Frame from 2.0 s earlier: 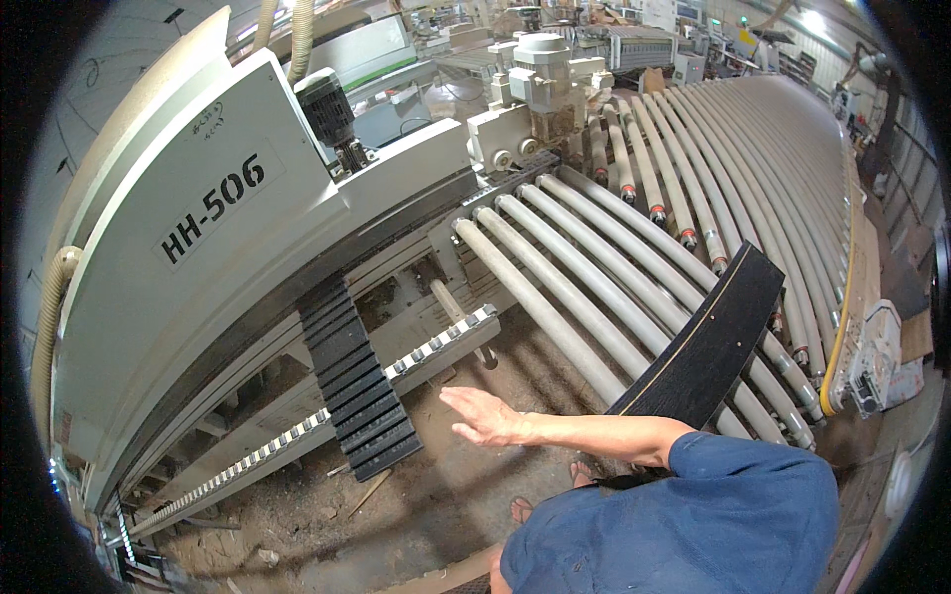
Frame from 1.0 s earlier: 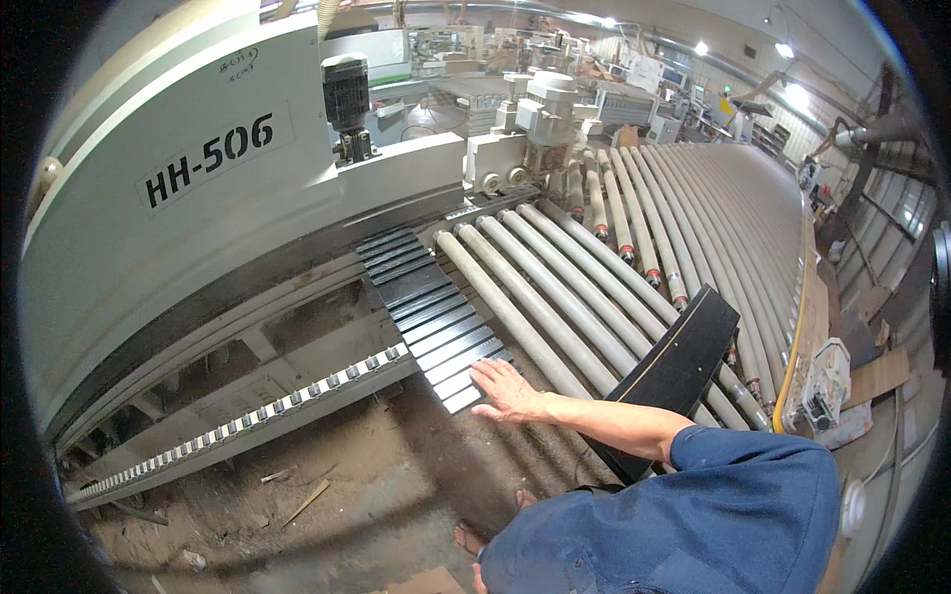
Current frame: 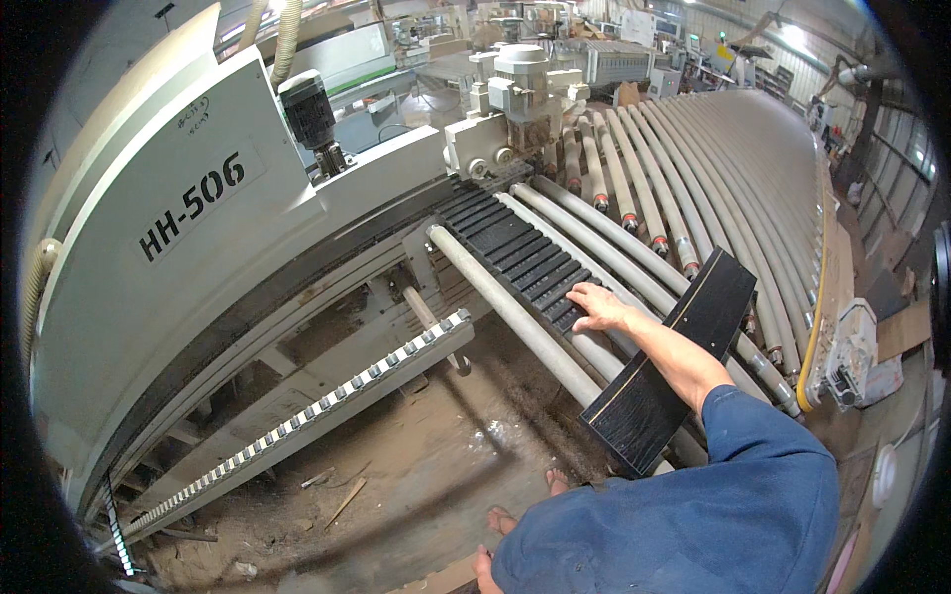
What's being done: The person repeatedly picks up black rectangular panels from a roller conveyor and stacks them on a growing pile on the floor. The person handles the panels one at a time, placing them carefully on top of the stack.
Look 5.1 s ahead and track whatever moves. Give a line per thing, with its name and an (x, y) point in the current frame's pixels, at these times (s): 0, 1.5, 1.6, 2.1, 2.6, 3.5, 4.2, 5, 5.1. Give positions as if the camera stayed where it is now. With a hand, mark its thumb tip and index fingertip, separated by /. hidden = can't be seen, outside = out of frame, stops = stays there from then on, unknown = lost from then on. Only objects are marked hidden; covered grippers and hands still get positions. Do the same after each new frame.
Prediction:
black grooved panel: (520, 252) (713, 333) (727, 338) (721, 338) (714, 334) (701, 340) stops
left hand: (486, 543)/(493, 551) (566, 460)/(567, 428) (580, 455)/(580, 425) (598, 449)/(594, 461) (595, 450)/(599, 457) (588, 443)/(590, 449) (599, 434)/(596, 427) stops
right hand: (574, 330)/(567, 296) (668, 381)/(689, 370) (678, 387)/(699, 380) (684, 382)/(711, 375) (697, 372)/(713, 368) stops

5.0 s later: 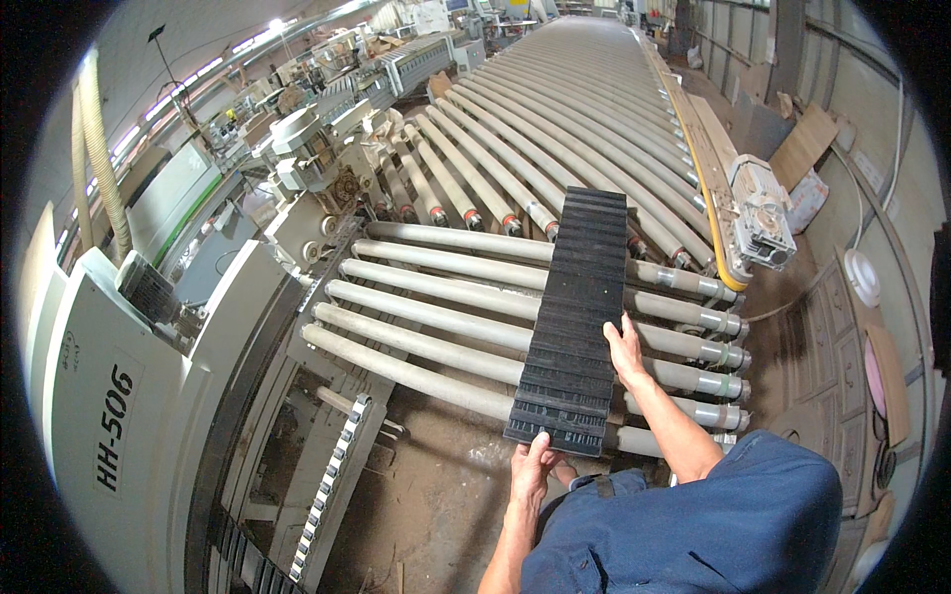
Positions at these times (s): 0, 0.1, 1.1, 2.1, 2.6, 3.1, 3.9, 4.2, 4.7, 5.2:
black grooved panel: (262, 572) (262, 572) (262, 572) (262, 572) (363, 345) (377, 306) (413, 369) (436, 364) (548, 323) (598, 296)
left hand: (544, 436)/(541, 430) (543, 437)/(540, 427) (545, 436)/(542, 430) (532, 445)/(539, 441) (491, 516)/(495, 514) (497, 531)/(503, 530) (437, 492)/(433, 478) (462, 493)/(449, 470) (539, 491)/(538, 449) (575, 461)/(563, 424)

